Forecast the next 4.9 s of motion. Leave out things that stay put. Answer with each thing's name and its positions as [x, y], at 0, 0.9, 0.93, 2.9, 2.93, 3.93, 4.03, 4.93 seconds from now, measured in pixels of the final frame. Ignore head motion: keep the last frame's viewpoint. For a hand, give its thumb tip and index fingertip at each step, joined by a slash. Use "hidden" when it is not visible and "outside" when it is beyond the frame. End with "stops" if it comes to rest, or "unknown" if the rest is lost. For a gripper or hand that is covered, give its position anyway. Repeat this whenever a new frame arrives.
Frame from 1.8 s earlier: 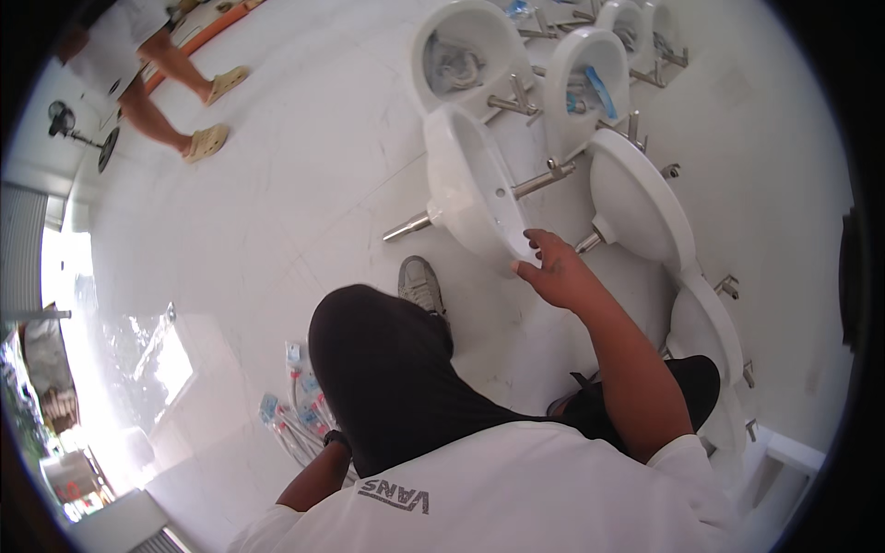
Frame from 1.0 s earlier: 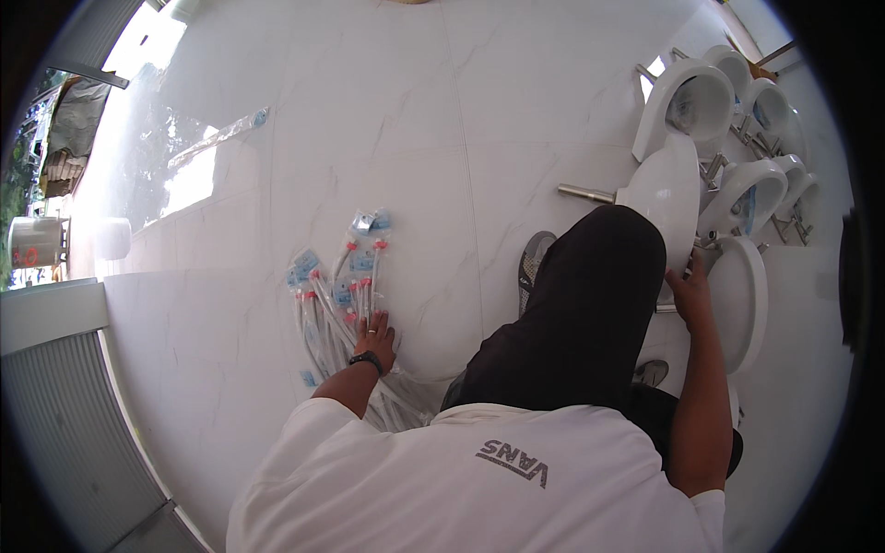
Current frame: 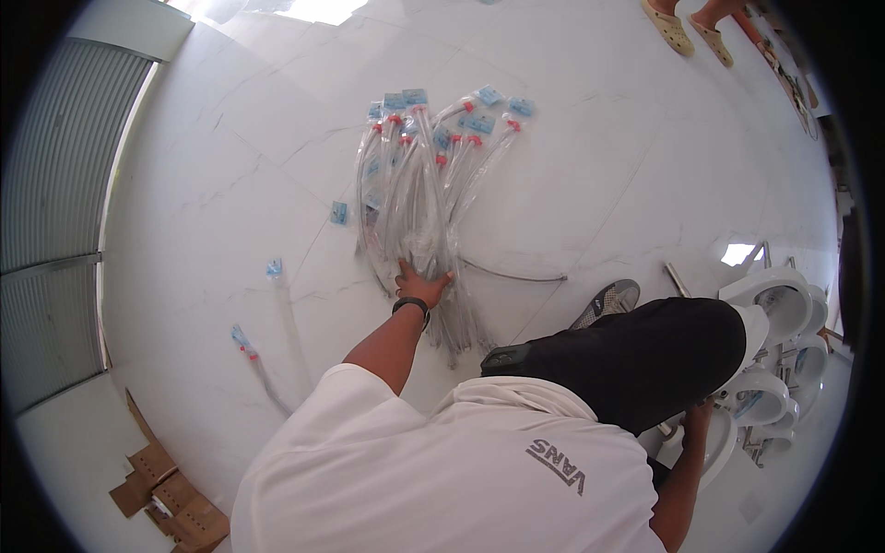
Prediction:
white ceramic sink with faucet and drain pipe: [748, 326] [702, 363] stops
bundle of packaged flexible hoses: [422, 221] [471, 159] stops
braided flexible hose with red nut: hidden hidden hidden [299, 400] [299, 400] [299, 400] [299, 400] [271, 411]
flexible hose in clear sleeve: hidden hidden hidden [306, 391] [306, 391] [306, 391] [306, 391] [269, 410]
empty clear sleeve with blue label: [285, 315] [285, 315] [285, 315] [285, 315] [285, 315] [345, 436] [349, 405] [382, 106]
empty clear sleeve with blue label: [342, 235] [342, 235] [342, 235] [342, 235] [342, 235] [336, 352] [320, 360] hidden
left hand: [453, 277]/[397, 259] [665, 454]/[685, 443] [655, 454]/[673, 443] outside outside [306, 447]/[296, 440] [303, 442]/[298, 426] [285, 427]/[289, 422]
right hand: [691, 395]/[703, 391] [639, 460]/[651, 453] [632, 456]/[642, 450] [327, 468]/[338, 440] [327, 465]/[339, 438] [298, 430]/[304, 420] [286, 436]/[292, 432] [326, 423]/[340, 397]

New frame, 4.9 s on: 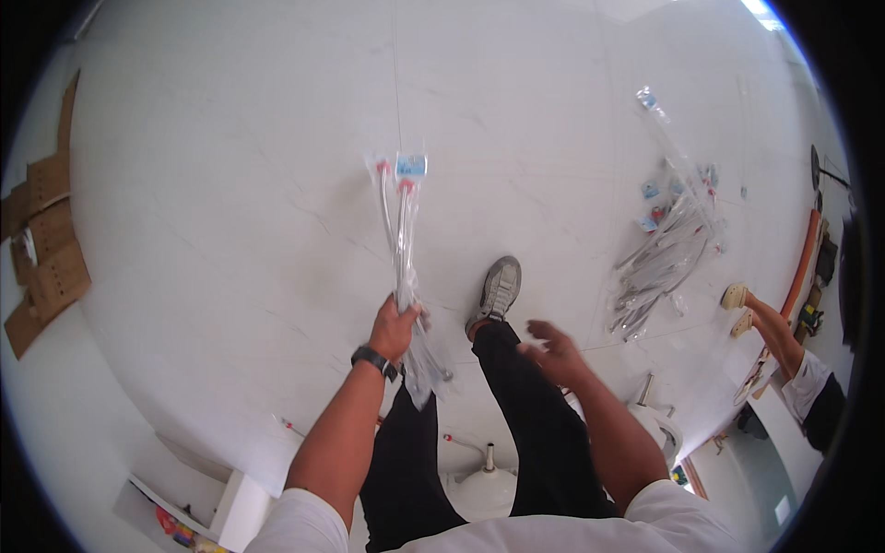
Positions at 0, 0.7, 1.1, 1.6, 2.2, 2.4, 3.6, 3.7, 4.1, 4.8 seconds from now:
braided flexible hose with red nut: [400, 270] [528, 519] outside [553, 552] [609, 523] [621, 519] [627, 462] [629, 468] [639, 484] [638, 472]
flexible hose in clear sleeve: [407, 270] [518, 493] [630, 551] [690, 526] [708, 444] [707, 427] [676, 348] [664, 375] hidden hidden
clear plastic hose wrapper: [400, 270] [536, 550] outside outside [619, 526] [630, 521] [635, 465] [636, 470] [642, 488] [636, 485]
left hand: [418, 306]/[416, 298] [524, 522]/[538, 498] outside/[661, 543] [707, 532]/[701, 518] [705, 448]/[702, 441] [704, 435]/[699, 427] [684, 349]/[687, 330] [693, 384]/[693, 366] [636, 489]/[637, 487] [637, 487]/[633, 480]
right hand: [521, 350]/[530, 324] outside outside outside [594, 545]/[593, 539] [612, 539]/[610, 533] [617, 480]/[620, 473] [622, 482]/[625, 476] [636, 495]/[639, 492] [631, 490]/[629, 485]

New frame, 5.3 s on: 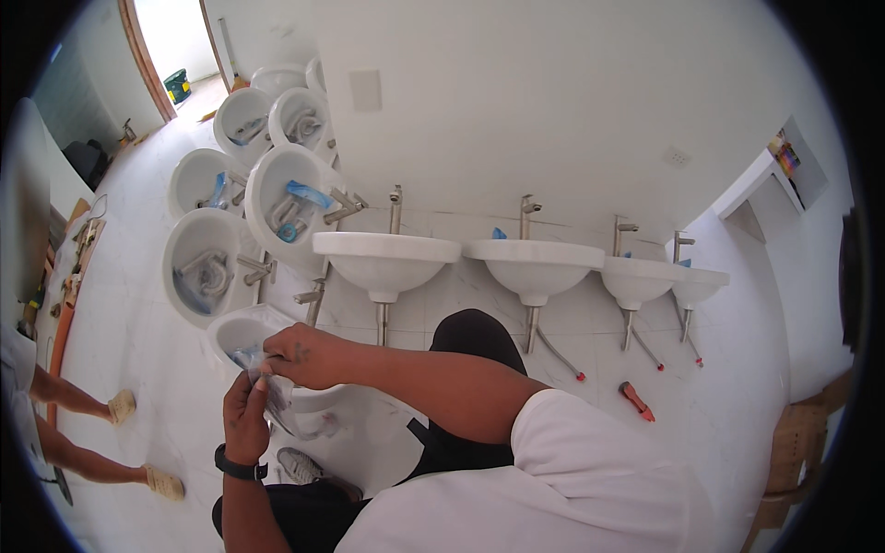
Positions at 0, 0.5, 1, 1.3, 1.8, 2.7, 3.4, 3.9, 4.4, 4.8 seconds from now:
braided flexible hose with red nut: [270, 394] [280, 406] [279, 413] [280, 399] [287, 394] [284, 386] [288, 381] [281, 376] [279, 376] [294, 379]
clear plastic hose wrapper: [259, 371] [275, 385] [272, 392] [279, 395] [287, 393] [284, 386] [291, 379] [292, 365] [288, 369] [299, 375]
left hand: [260, 379]/[275, 374] [263, 386]/[258, 383] [265, 382]/[271, 401] [274, 385]/[284, 400] [283, 396]/[278, 407] [283, 399]/[266, 384] [285, 398]/[270, 377] [292, 388]/[297, 384] [268, 379]/[284, 376] [283, 382]/[293, 387]
right hand: [270, 372]/[280, 366] [270, 384]/[290, 391] [266, 388]/[287, 378] [282, 403]/[299, 393] [285, 393]/[301, 398] [292, 376]/[301, 366] [298, 379]/[286, 363] [295, 344]/[290, 330] [306, 364]/[285, 355] [298, 387]/[305, 376]

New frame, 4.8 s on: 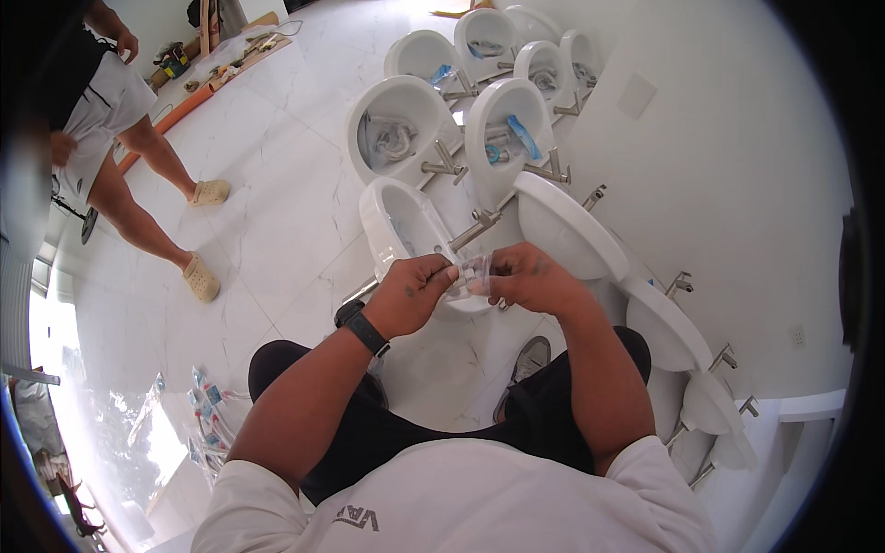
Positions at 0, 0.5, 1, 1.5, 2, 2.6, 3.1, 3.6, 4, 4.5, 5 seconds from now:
white ceramic sink with faucet and drain pipe: [411, 234] [411, 234] [411, 234] [411, 234] [411, 234] [411, 234] [411, 234] [411, 234] [421, 249] [420, 254] [410, 249]
braided flexible hose with red nut: [463, 276] [461, 249] [507, 224] [607, 194] [671, 205] [616, 190] [554, 232] [513, 300] [488, 344] [493, 332] [499, 325]
clear plastic hose wrapper: [470, 276] [453, 255] [472, 242] [500, 238] [227, 235] [314, 457] hidden hidden hidden hidden hidden
clear and blue bag of drain parts: [435, 239] [435, 239] [435, 239] [435, 239] [435, 239] [435, 239] [435, 239] [435, 239] [435, 239] [435, 239] [411, 227]
left hand: [453, 272]/[450, 283] [450, 272]/[435, 284] [459, 271]/[452, 279] [443, 285]/[438, 262] [219, 228]/[208, 189] [314, 471]/[301, 459] [143, 410]/[142, 402] [349, 276]/[342, 231] [374, 279]/[404, 236] [382, 262]/[400, 250] [381, 268]/[395, 260]
right hand: [469, 287]/[471, 281] [555, 199]/[536, 199] [519, 205]/[505, 209] [634, 176]/[620, 179] [663, 187]/[654, 183] [623, 172]/[612, 170] [563, 200]/[553, 202] [507, 283]/[510, 289] [478, 343]/[479, 349] [492, 323]/[500, 321] [395, 293]/[413, 259]

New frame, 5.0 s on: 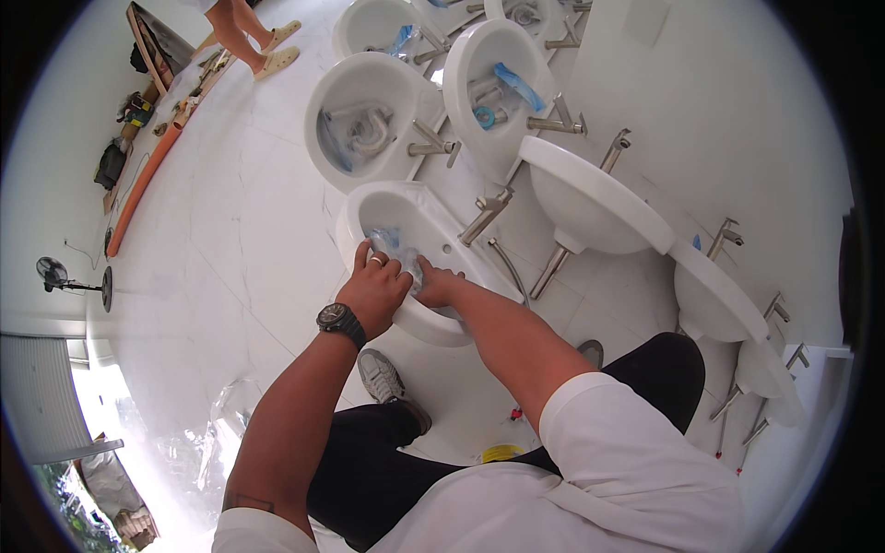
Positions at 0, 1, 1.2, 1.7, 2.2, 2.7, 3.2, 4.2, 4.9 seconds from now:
white ceramic sink with faucet and drain pipe: [415, 257] [428, 259] [428, 260] [419, 255] [420, 303] [338, 260] [271, 349] [391, 397] [394, 419]
clear and blue bag of drain parts: [398, 256] [584, 289] [580, 288] [586, 298] stops
left hand: [381, 300]/[396, 285] [382, 302]/[398, 286] [385, 303]/[399, 285] [370, 287]/[385, 279] [382, 332]/[392, 299] [342, 550]/[237, 307] outside/[119, 504] [298, 467]/[312, 452] [351, 503]/[323, 492]
right hand: [410, 307]/[423, 260] [601, 313]/[604, 288] [602, 317]/[605, 290] [424, 346]/[432, 305] [479, 353]/[470, 314] [591, 217]/[538, 215] [453, 271]/[404, 262] [407, 366]/[404, 356] [384, 374]/[381, 365]

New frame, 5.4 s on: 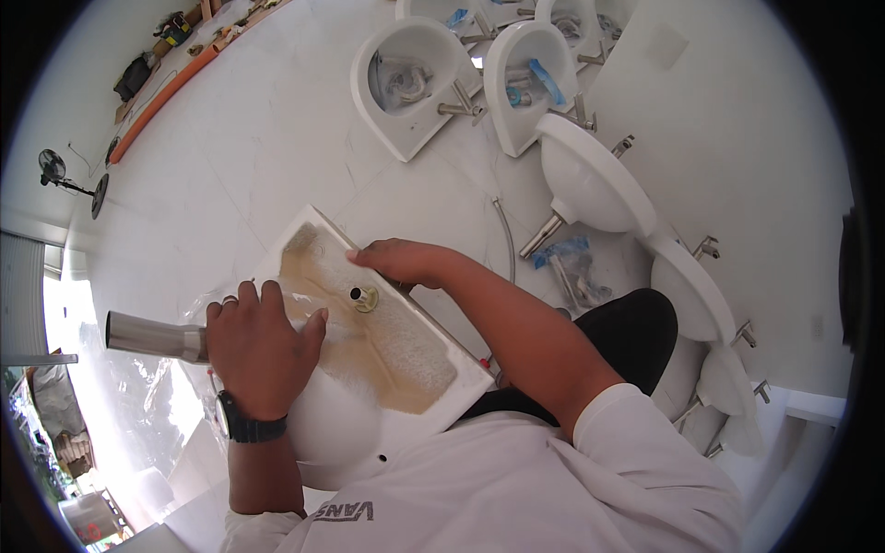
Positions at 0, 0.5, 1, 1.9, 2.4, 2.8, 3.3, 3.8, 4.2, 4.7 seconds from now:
white ceramic sink with faucet and drain pipe: [353, 353] [348, 325] [331, 334] [351, 364] [340, 373] [336, 372] stops
braided flexible hose with red nut: [512, 263] [512, 263] [464, 249] [157, 207] [77, 317] [83, 310] [85, 319] [107, 304] [105, 309] [107, 312]
left hand: [313, 318]/[270, 313] [309, 317]/[270, 304] [325, 302]/[290, 292] [351, 272]/[323, 259] [335, 259]/[322, 276] [328, 256]/[319, 266] [320, 243]/[308, 258] [316, 246]/[303, 238] [327, 261]/[318, 222] [324, 263]/[306, 217]
right hand: [359, 254]/[367, 266] [502, 311]/[515, 307] [480, 269]/[485, 267] [274, 217]/[279, 191] [379, 289]/[353, 254] [360, 290]/[347, 275] [369, 286]/[355, 274] [373, 278]/[362, 268] [376, 282]/[356, 267] [376, 286]/[368, 272]

